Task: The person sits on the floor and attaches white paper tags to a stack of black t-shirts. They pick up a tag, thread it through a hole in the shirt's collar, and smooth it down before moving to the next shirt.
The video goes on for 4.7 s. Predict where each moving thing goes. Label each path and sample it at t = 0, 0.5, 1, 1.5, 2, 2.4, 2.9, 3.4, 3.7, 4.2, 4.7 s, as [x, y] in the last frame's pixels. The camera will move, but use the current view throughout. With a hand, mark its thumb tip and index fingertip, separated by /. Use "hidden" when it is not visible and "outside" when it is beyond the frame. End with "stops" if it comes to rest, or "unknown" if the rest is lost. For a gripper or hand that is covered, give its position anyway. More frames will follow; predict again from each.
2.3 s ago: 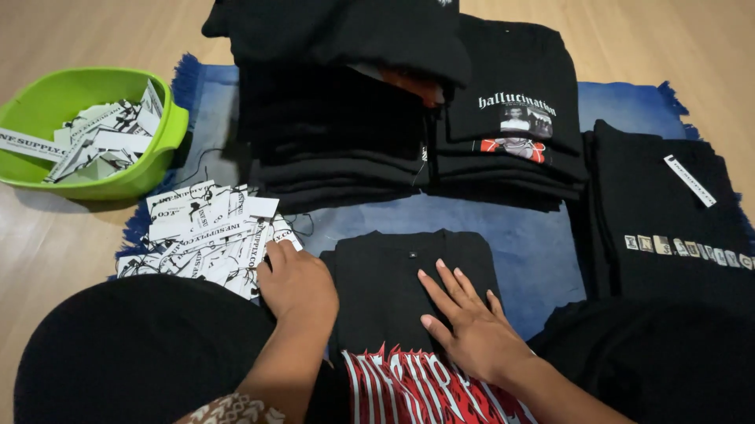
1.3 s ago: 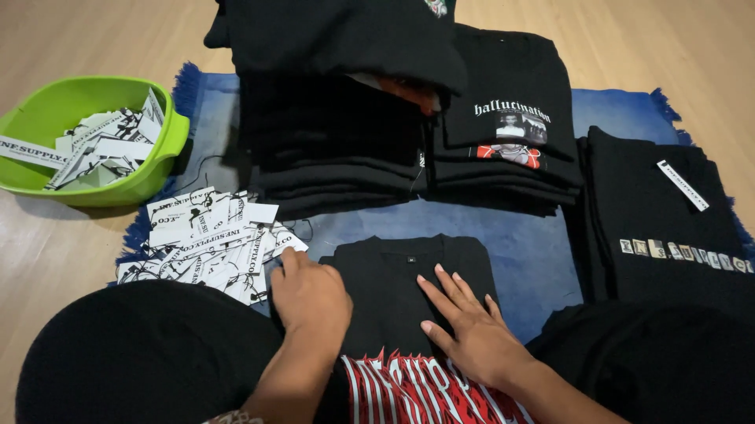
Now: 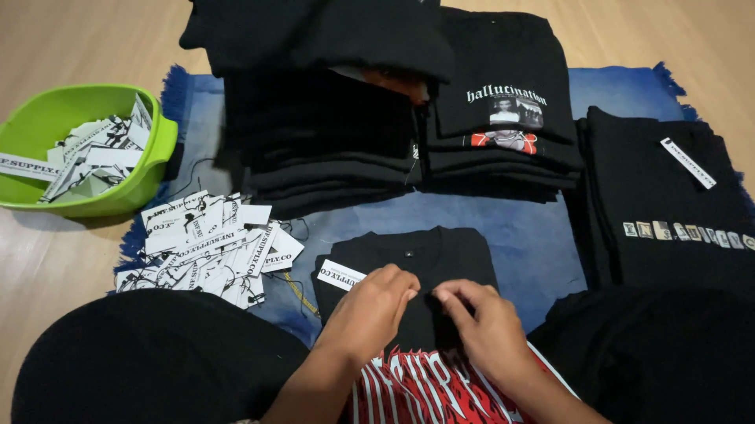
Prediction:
white paper hang tag with black string: [341, 277] [368, 321] hidden hidden hidden [351, 264] [346, 266] [343, 263] [347, 297] [337, 295] [327, 297]
left hand: [408, 294]/[414, 290] [365, 274]/[373, 259] [345, 270]/[350, 250] [349, 270]/[357, 245] [372, 272]/[381, 270] [352, 259]/[357, 250] [335, 266]/[350, 253] [334, 263]/[342, 248] [372, 263]/[381, 246] [430, 300]/[425, 294] [410, 286]/[412, 286]
right hand: [445, 298]/[440, 299] [469, 282]/[464, 287] [472, 282]/[470, 291] [482, 283]/[476, 284] [495, 280]/[488, 276] [484, 280]/[475, 279] [481, 283]/[473, 281] [478, 281]/[472, 282] [479, 278]/[473, 279] [439, 299]/[429, 303] [436, 284]/[427, 308]

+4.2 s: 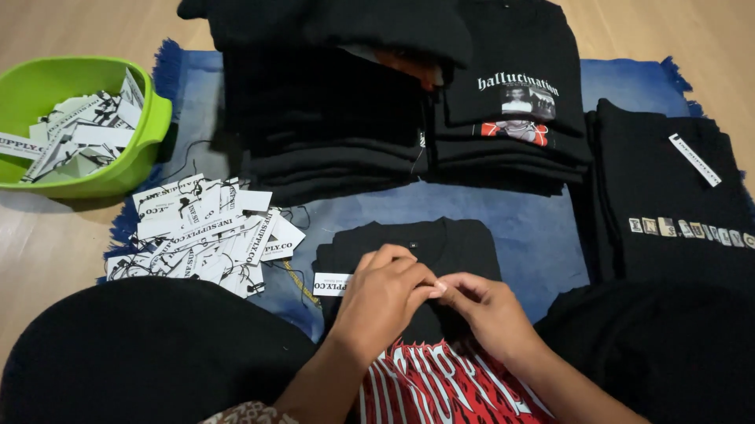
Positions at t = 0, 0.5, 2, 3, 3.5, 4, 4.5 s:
white paper hang tag with black string: [340, 285] [329, 286] hidden [318, 269] stops
left hand: [435, 291]/[430, 285] [416, 277]/[417, 277] [368, 234]/[369, 239] [418, 273]/[417, 269] [421, 274]/[424, 270] [410, 285]/[425, 268] [416, 275]/[426, 266]
right hand: [443, 291]/[432, 294] [441, 275]/[430, 299] [407, 238]/[412, 233] [436, 279]/[431, 274] stops

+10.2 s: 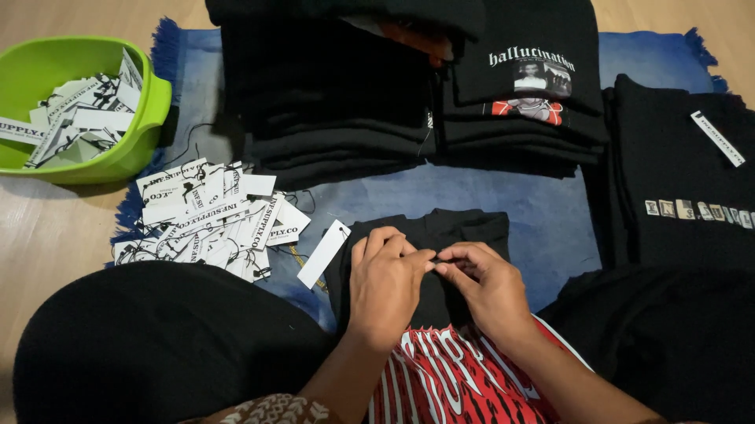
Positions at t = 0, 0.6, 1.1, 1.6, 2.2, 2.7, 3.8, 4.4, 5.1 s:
white paper hang tag with black string: [323, 253] [324, 254] [322, 255] [336, 252] [402, 253] [386, 257] [429, 280] [437, 269] [414, 244]
left hand: [428, 258]/[429, 256] [428, 266]/[428, 263] [428, 267]/[426, 265] [422, 258]/[420, 257] [438, 248]/[418, 232] [368, 238]/[335, 207] [429, 262]/[413, 227] [445, 322]/[430, 258] [414, 251]/[419, 249]
right hand: [441, 270]/[442, 260] [440, 271]/[440, 262] [445, 266]/[448, 263] [495, 243]/[494, 243] [543, 253]/[541, 245] [462, 263]/[453, 225] [437, 277]/[435, 247] [460, 274]/[454, 255] [480, 262]/[463, 244]

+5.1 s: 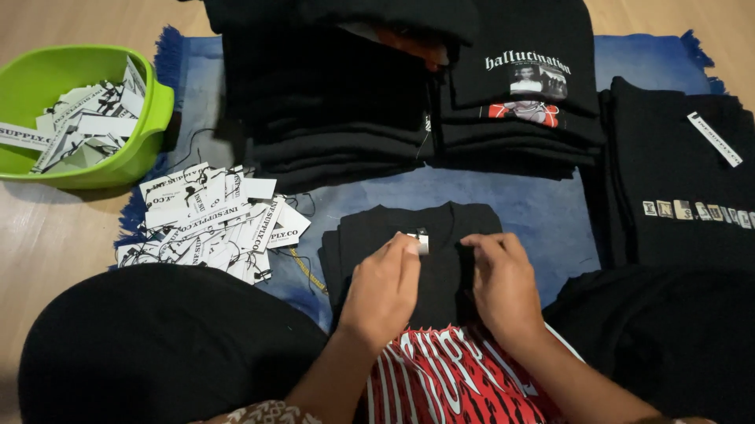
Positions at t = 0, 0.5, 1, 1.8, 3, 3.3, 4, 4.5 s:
left hand: [414, 251]/[420, 250] [391, 237]/[407, 249] [391, 234]/[405, 243] [390, 234]/[390, 233] stops
right hand: [481, 263]/[463, 245] [458, 248]/[453, 229] [452, 240]/[453, 237] [414, 273]/[438, 266] [412, 277]/[434, 268] [414, 277]/[430, 265] [462, 258]/[460, 241] [453, 252]/[456, 253]

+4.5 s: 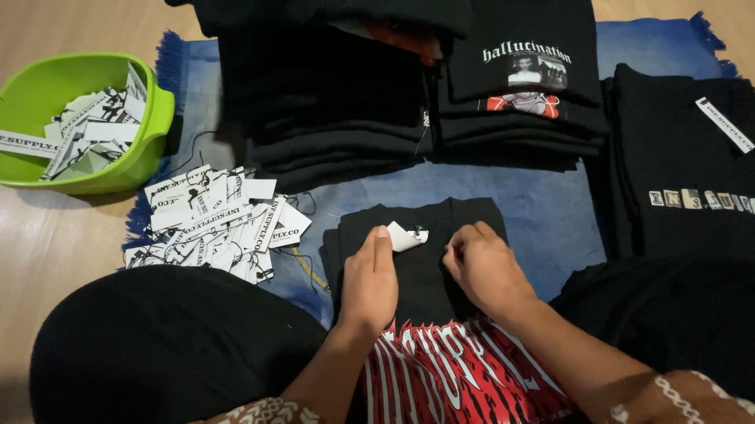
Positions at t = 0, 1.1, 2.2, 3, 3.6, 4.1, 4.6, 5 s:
white paper hang tag with black string: [403, 238] [404, 236] [405, 236] [426, 254] [422, 264] stops
left hand: [383, 230]/[386, 228] [384, 227]/[383, 228] [386, 230]/[395, 231] [422, 259]/[433, 254] [378, 241]/[373, 221] [374, 246]/[345, 221] [439, 273]/[409, 229] [448, 305]/[424, 227]
right hand: [453, 249]/[456, 250] [423, 269]/[434, 258] [425, 267]/[429, 233] [444, 277]/[433, 259] [456, 252]/[460, 216] [457, 253]/[485, 219] [443, 270]/[443, 228] [443, 273]/[437, 238]

